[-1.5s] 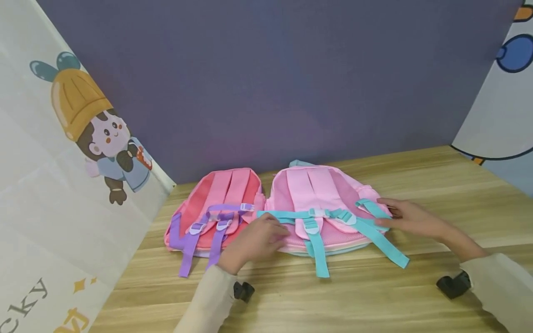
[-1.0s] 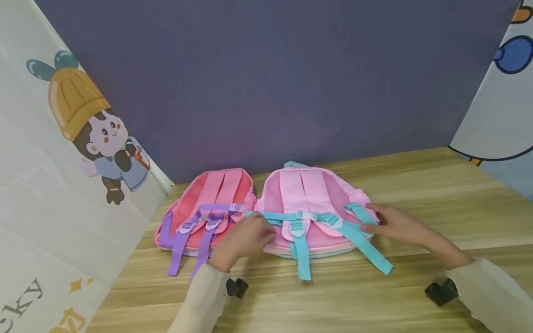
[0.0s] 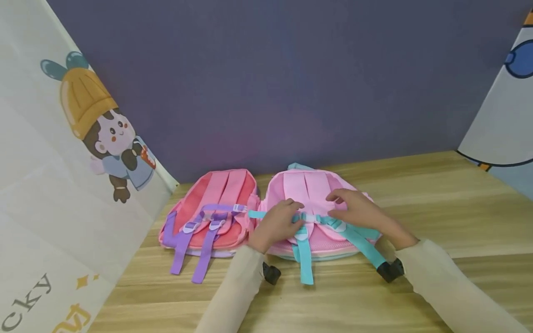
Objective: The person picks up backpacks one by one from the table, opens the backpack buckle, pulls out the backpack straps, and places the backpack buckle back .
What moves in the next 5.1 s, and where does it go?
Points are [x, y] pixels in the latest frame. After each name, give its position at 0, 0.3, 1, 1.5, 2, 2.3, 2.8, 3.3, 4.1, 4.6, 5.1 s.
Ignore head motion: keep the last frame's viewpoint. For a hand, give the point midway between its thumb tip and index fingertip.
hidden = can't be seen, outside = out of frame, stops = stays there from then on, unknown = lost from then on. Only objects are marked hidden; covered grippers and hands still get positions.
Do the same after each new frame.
right hand: [331, 209] [317, 216] [317, 222] [318, 221] stops

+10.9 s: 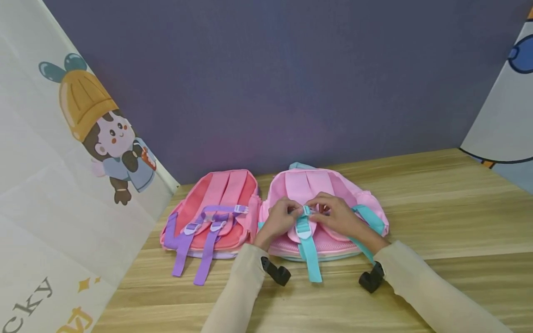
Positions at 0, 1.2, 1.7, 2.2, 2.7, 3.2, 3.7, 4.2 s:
left hand: [305, 212] [304, 211] [306, 213] [307, 212] [312, 215] [314, 217] stops
right hand: [310, 213] [311, 212] [310, 214] [311, 212] [314, 214] [315, 219] stops

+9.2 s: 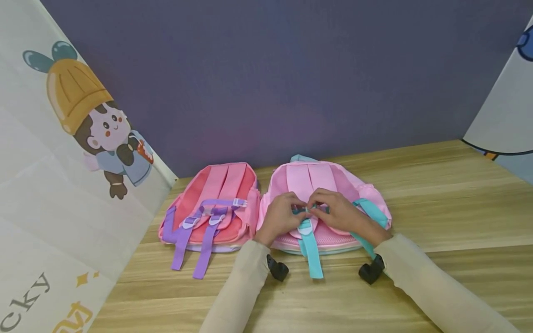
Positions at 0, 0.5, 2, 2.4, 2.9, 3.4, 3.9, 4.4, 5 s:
left hand: [312, 211] [311, 210] [311, 212] [311, 211] [308, 211] [306, 212] [303, 208] [304, 204] [306, 204]

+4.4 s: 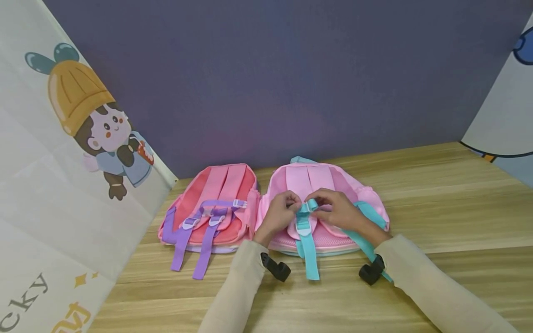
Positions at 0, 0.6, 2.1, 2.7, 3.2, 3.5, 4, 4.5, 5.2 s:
left hand: [303, 205] [306, 205] [307, 207] [316, 205] [312, 205] [313, 206] [313, 206] [305, 208] [307, 208]

